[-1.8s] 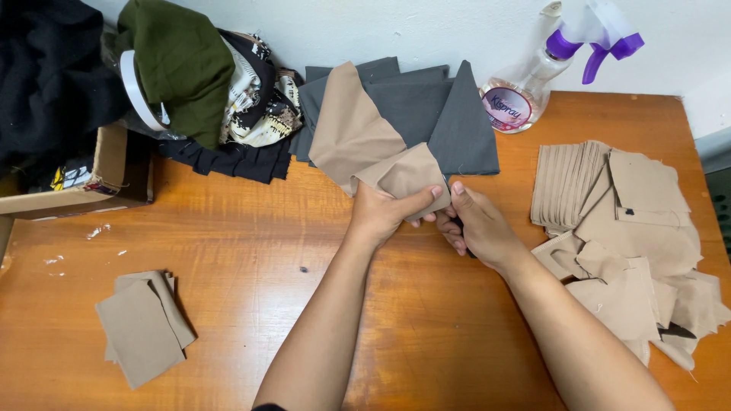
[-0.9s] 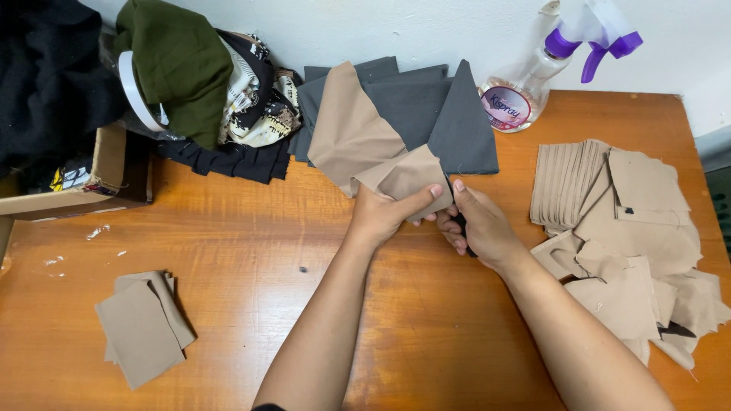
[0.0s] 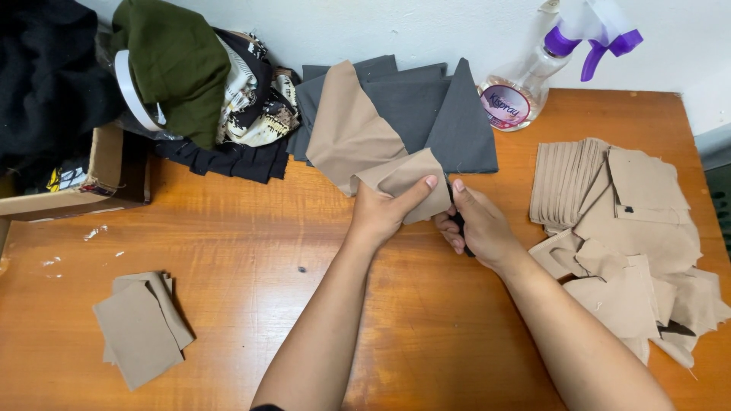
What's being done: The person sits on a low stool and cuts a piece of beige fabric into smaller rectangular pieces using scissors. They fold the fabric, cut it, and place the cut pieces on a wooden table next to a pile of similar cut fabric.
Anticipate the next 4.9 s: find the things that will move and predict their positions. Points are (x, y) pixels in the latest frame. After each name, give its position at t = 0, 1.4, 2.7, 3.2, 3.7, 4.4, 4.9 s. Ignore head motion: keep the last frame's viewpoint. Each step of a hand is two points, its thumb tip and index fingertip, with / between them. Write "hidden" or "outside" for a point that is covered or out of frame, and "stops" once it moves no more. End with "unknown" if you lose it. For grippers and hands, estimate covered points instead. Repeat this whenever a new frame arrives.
long beige fabric piece: (371, 148) (370, 150) (372, 150) (371, 151) (371, 157) (378, 163) (383, 171)
black thread snips: (458, 218) (456, 217) (458, 216) (465, 205) (465, 207) (469, 207) (481, 217)
left hand: (432, 184)/(416, 157) (436, 183)/(427, 160) (436, 182)/(426, 160) (440, 179)/(426, 151) (396, 170)/(404, 155) (376, 174)/(421, 149) (337, 158)/(360, 126)
right hand: (458, 177)/(449, 210) (460, 176)/(435, 210) (462, 177)/(434, 207) (466, 174)/(441, 192) (443, 195)/(443, 196) (447, 202)/(449, 203) (461, 223)/(463, 220)

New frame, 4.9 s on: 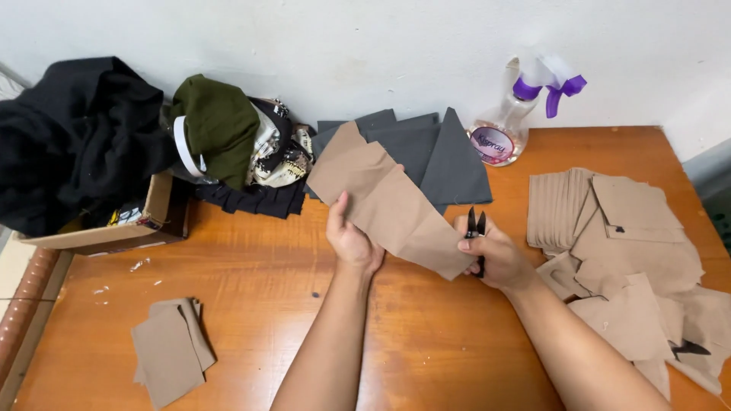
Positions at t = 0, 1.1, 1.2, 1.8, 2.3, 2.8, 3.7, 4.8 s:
black thread snips: (477, 241) (469, 247) (466, 247) (472, 245) (468, 254) stops
left hand: (346, 191)/(365, 166) (406, 220)/(412, 187) (409, 221)/(412, 186) (438, 228)/(411, 192) (436, 227)/(411, 190) (443, 217)/(413, 190) stops
right hand: (460, 247)/(462, 244) (444, 253)/(454, 250) (445, 252)/(452, 247) (474, 224)/(452, 233) (459, 224)/(435, 248) (458, 217)/(439, 247) (452, 216)/(438, 251) (452, 215)/(439, 252)

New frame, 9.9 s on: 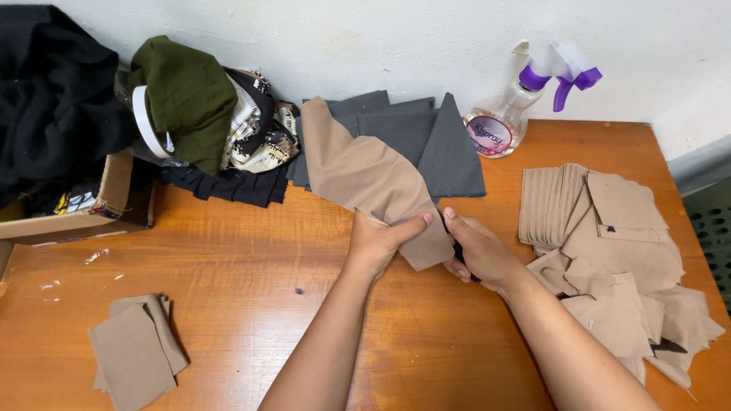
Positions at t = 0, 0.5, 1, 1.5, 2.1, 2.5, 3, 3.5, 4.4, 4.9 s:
left hand: (434, 222)/(408, 184) (434, 221)/(409, 186) (433, 220)/(411, 185) (434, 220)/(411, 185) (436, 213)/(406, 186) stops

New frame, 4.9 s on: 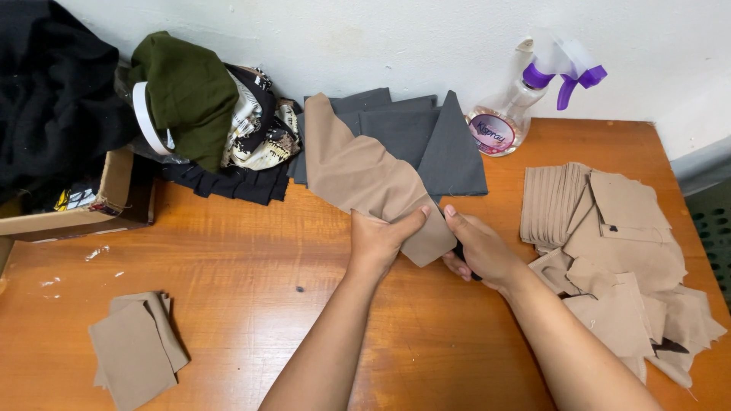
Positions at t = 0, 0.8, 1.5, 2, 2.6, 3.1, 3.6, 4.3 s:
right hand: (447, 205)/(434, 250) (447, 202)/(438, 252) (448, 207)/(435, 248) (447, 206)/(436, 245) (448, 203)/(445, 236) (449, 202)/(444, 235) (447, 204)/(431, 240) (448, 204)/(428, 239)

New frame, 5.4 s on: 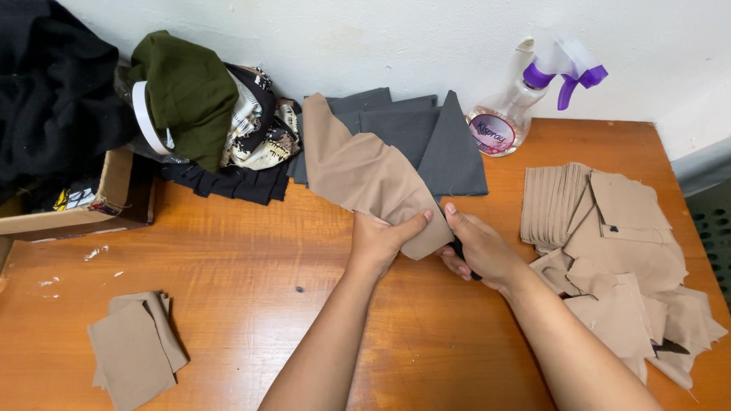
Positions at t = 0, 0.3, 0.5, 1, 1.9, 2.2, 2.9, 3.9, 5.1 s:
long beige fabric piece: (371, 178) (371, 178) (371, 178) (371, 178) (387, 181) (392, 180) (385, 181) stops
black thread snips: (457, 244) (457, 245) (458, 244) (457, 244) (478, 220) (471, 218) (463, 228) (464, 236) (463, 237)
left hand: (438, 213)/(406, 181) (437, 215)/(406, 184) (439, 214)/(407, 184) (439, 215)/(408, 185) (447, 228)/(439, 195) (451, 228)/(443, 195) (441, 222)/(435, 188) (438, 225)/(430, 208) (437, 230)/(428, 206)
right hand: (447, 203)/(427, 243) (448, 203)/(427, 244) (448, 203)/(429, 243) (448, 203)/(428, 243) (471, 193)/(457, 204) (448, 203)/(447, 209) (472, 194)/(443, 218) (464, 197)/(443, 233) (460, 194)/(441, 234)

